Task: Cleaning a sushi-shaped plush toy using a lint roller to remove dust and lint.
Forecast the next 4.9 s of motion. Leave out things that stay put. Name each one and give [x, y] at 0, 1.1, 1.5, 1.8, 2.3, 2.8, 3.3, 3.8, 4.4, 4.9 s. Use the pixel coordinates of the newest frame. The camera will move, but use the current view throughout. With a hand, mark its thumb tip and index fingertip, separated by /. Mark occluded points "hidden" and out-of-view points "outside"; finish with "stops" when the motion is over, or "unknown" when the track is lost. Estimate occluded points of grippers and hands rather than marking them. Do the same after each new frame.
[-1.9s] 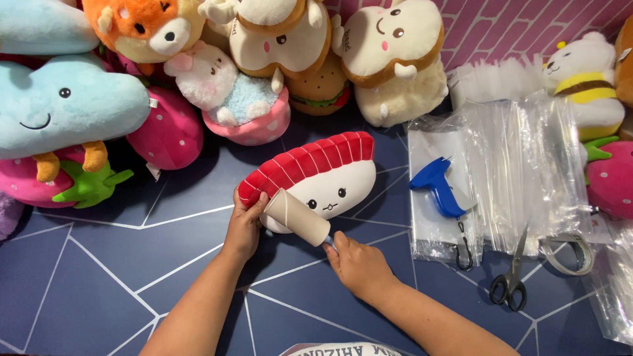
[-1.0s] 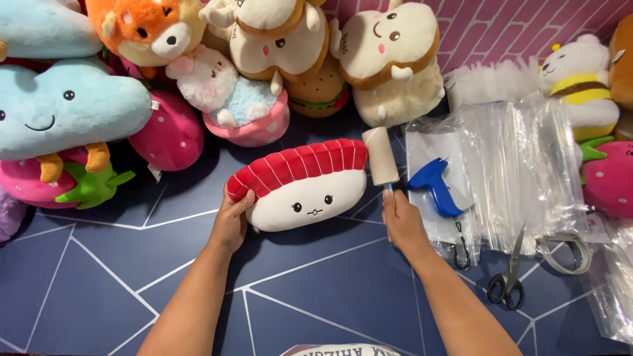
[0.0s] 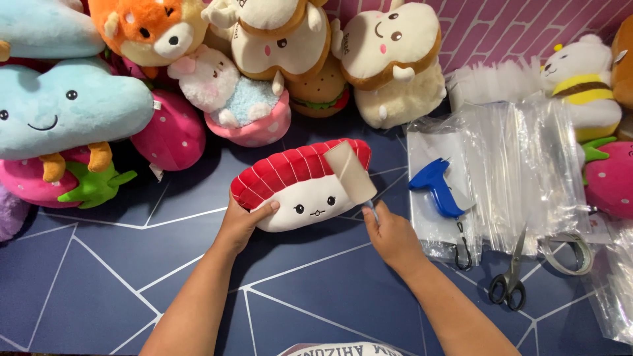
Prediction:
red and white sushi plush toy: [301, 184] [319, 207] stops
lint roller with blue handle: [355, 179] [442, 163] [411, 169] [411, 167] [462, 160] [415, 174] [443, 164] [493, 155] [429, 170] [412, 169]
left hand: [284, 202]/[254, 178] [288, 223]/[266, 184] stops
right hand: [363, 209]/[371, 216] [384, 197]/[407, 204] [379, 197]/[390, 195] [383, 193]/[392, 198] [417, 182]/[421, 197] [377, 197]/[396, 196] [399, 186]/[405, 195] [442, 174]/[447, 186] [378, 199]/[398, 203] [376, 193]/[390, 200]

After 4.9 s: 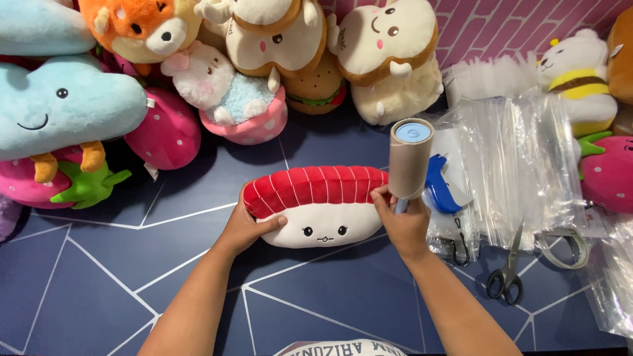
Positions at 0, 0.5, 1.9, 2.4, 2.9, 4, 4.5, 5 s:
red and white sushi plush toy: [318, 205] [319, 204] [306, 192] [306, 191] [307, 190] [310, 186] stops
lint roller with blue handle: [408, 165] [465, 156] [398, 166] [397, 169] stops
left hand: [287, 225]/[266, 183] [286, 222]/[264, 184] [277, 202]/[255, 179] [247, 176]/[260, 182] [273, 195]/[255, 178] [279, 203]/[267, 189] [277, 200]/[265, 188] [289, 222]/[217, 162]
right hand: [373, 190]/[387, 196] [403, 177]/[421, 194] [367, 190]/[381, 196] [352, 206]/[374, 202] [351, 202]/[372, 199] [352, 206]/[377, 207] stops

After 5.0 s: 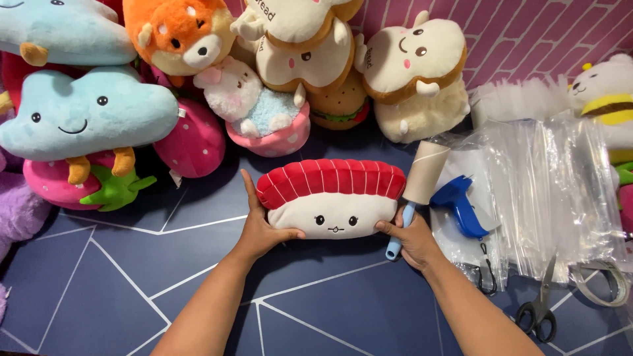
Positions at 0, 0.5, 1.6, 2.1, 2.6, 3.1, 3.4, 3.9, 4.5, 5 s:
red and white sushi plush toy: [331, 198] [332, 198] [332, 199] [334, 207] [335, 214] [335, 212] [336, 216] [336, 219] [318, 192] [323, 194]
lint roller with blue handle: [418, 188] [419, 189] [419, 190] [427, 188] [442, 187] [445, 184] [450, 185] [460, 185] [430, 183] [320, 233]
left hand: [309, 237]/[241, 173] [306, 234]/[275, 181] [283, 201]/[264, 180] [281, 204]/[268, 179] [289, 206]/[273, 183] [285, 206]/[272, 180] [290, 211]/[271, 190] [281, 203]/[273, 189] [270, 199]/[254, 190] [276, 205]/[258, 196]
right hand: [373, 223]/[399, 226] [375, 223]/[400, 226] [369, 222]/[400, 223] [391, 207]/[392, 199] [381, 217]/[396, 201] [396, 205]/[402, 201] [396, 206]/[410, 212] [390, 210]/[414, 221] [401, 207]/[406, 225] [354, 254]/[352, 239]

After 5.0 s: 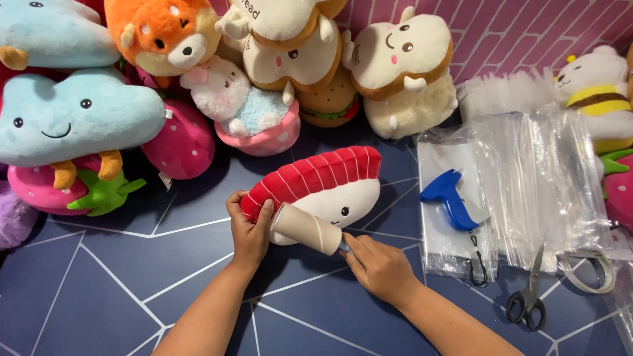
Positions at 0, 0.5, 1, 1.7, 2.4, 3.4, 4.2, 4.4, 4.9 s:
red and white sushi plush toy: [315, 192] [313, 191] [326, 205] stops
lint roller with blue handle: [312, 231] [310, 233] [419, 179] [414, 186] stops
left hand: [268, 204]/[249, 196] [267, 205]/[247, 197] [275, 204]/[259, 191] [297, 221]/[292, 211] [230, 204]/[239, 203] [292, 217]/[287, 217] [297, 220]/[260, 190] [292, 221]/[257, 187] [285, 217]/[258, 188]
right hand: [347, 250]/[344, 236] [351, 251]/[342, 236] [384, 201]/[401, 207] [368, 213]/[392, 211] stops

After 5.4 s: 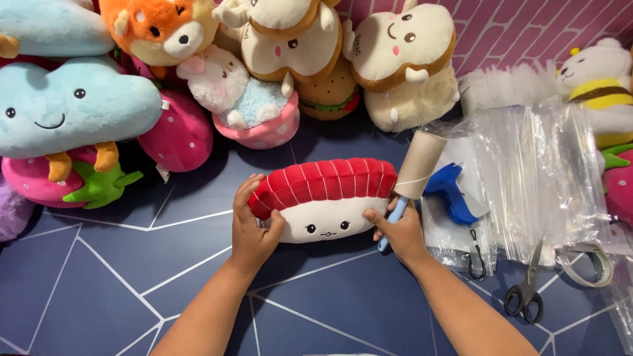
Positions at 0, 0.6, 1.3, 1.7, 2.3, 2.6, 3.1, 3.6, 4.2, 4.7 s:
left hand: [276, 209]/[257, 184] [286, 218]/[284, 209] [285, 212]/[282, 210] [283, 214]/[277, 207] [286, 214]/[281, 213] [282, 210]/[277, 209] [284, 216]/[279, 216] [285, 214]/[279, 214] [265, 212]/[261, 212] [249, 193]/[232, 172]

